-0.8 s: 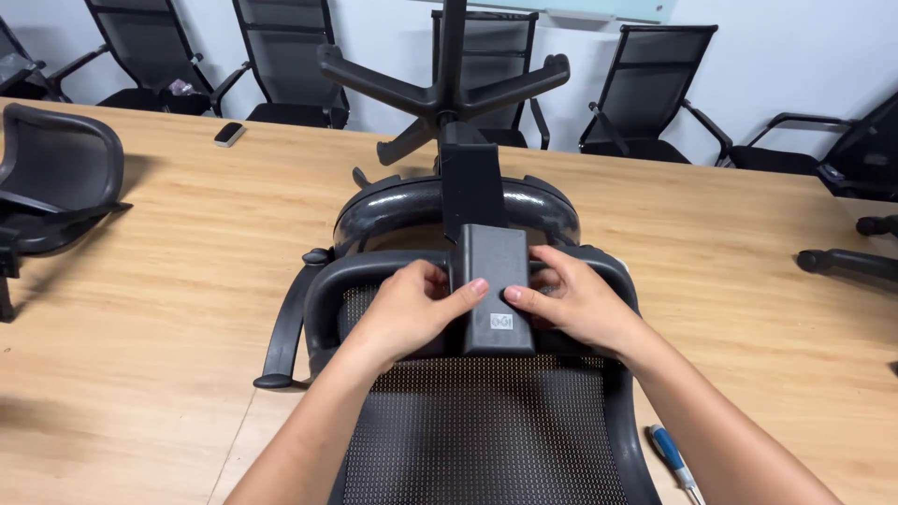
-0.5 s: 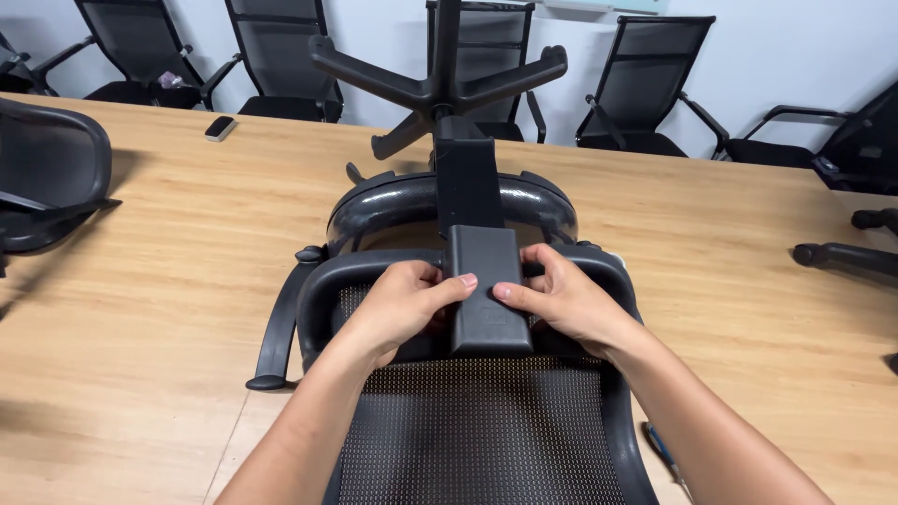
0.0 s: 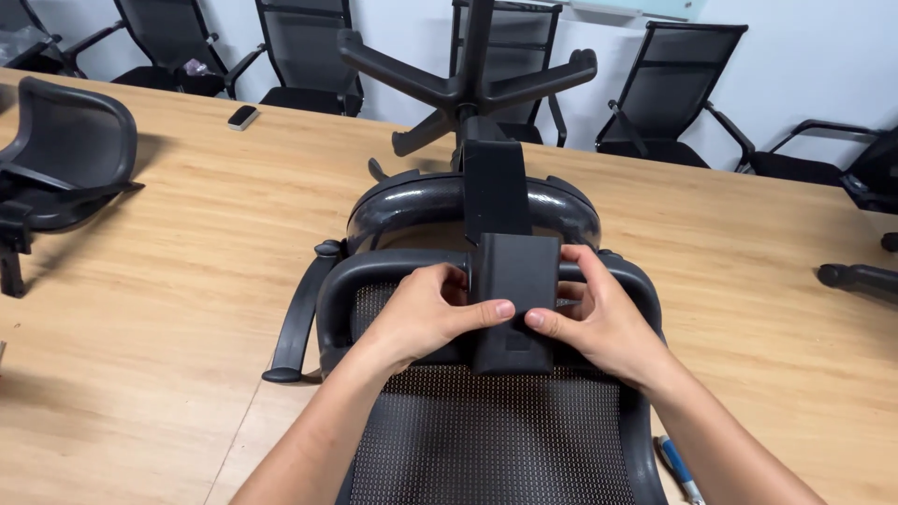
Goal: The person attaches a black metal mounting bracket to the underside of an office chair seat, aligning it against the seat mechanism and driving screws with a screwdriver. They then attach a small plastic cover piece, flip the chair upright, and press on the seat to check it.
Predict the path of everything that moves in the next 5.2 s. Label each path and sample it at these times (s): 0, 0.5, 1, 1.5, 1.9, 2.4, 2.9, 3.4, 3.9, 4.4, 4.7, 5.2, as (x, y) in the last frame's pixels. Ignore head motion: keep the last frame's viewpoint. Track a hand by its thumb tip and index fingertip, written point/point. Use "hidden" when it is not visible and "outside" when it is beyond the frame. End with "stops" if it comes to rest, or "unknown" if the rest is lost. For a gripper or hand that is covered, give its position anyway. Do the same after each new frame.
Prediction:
small black plastic cover: (515, 302) (502, 302) (507, 304) (505, 305) (499, 309) (499, 309) (499, 309) (498, 280) (511, 181) hidden hidden hidden
black mesh-back office chair with plastic-wrapped seat: (484, 274) (484, 274) (484, 274) (484, 274) (484, 274) (484, 274) (486, 285) (479, 277) (485, 261) (485, 165) (484, 144) (486, 160)
left hand: (506, 310)/(469, 288) (494, 295)/(486, 296) (502, 300)/(486, 296) (496, 295)/(483, 314) (427, 358)/(400, 366) (301, 312)/(297, 302) (293, 357)/(299, 351) (282, 361)/(297, 355) (271, 326)/(290, 326) (222, 80)/(238, 137) outside/(196, 16) outside
right hand: (529, 317)/(543, 257) (518, 308)/(533, 258) (520, 306)/(536, 254) (517, 298)/(540, 290) (568, 363)/(576, 348) (686, 332)/(679, 319) (682, 358)/(647, 354) (664, 355)/(649, 368) (692, 324)/(682, 323) (789, 162)/(779, 179) (809, 45)/(829, 73) outside

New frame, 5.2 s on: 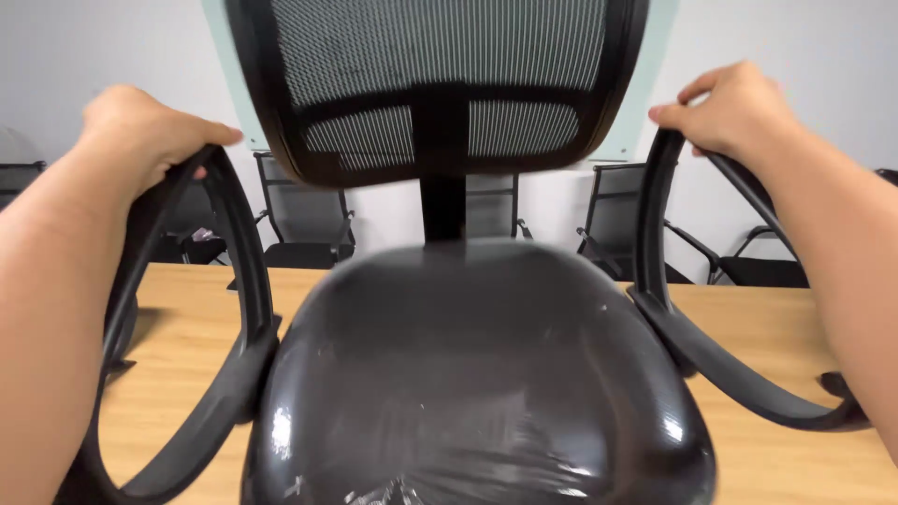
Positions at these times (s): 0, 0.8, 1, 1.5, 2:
black mesh-back office chair with plastic-wrapped seat: (456, 302) (461, 326) stops
left hand: (230, 131)/(187, 149) (448, 358)/(410, 316) (445, 380)/(410, 329) (414, 442)/(380, 357) outside
right hand: (656, 114)/(685, 108) (508, 338)/(521, 297) (513, 340)/(523, 310) (529, 453)/(543, 397) outside

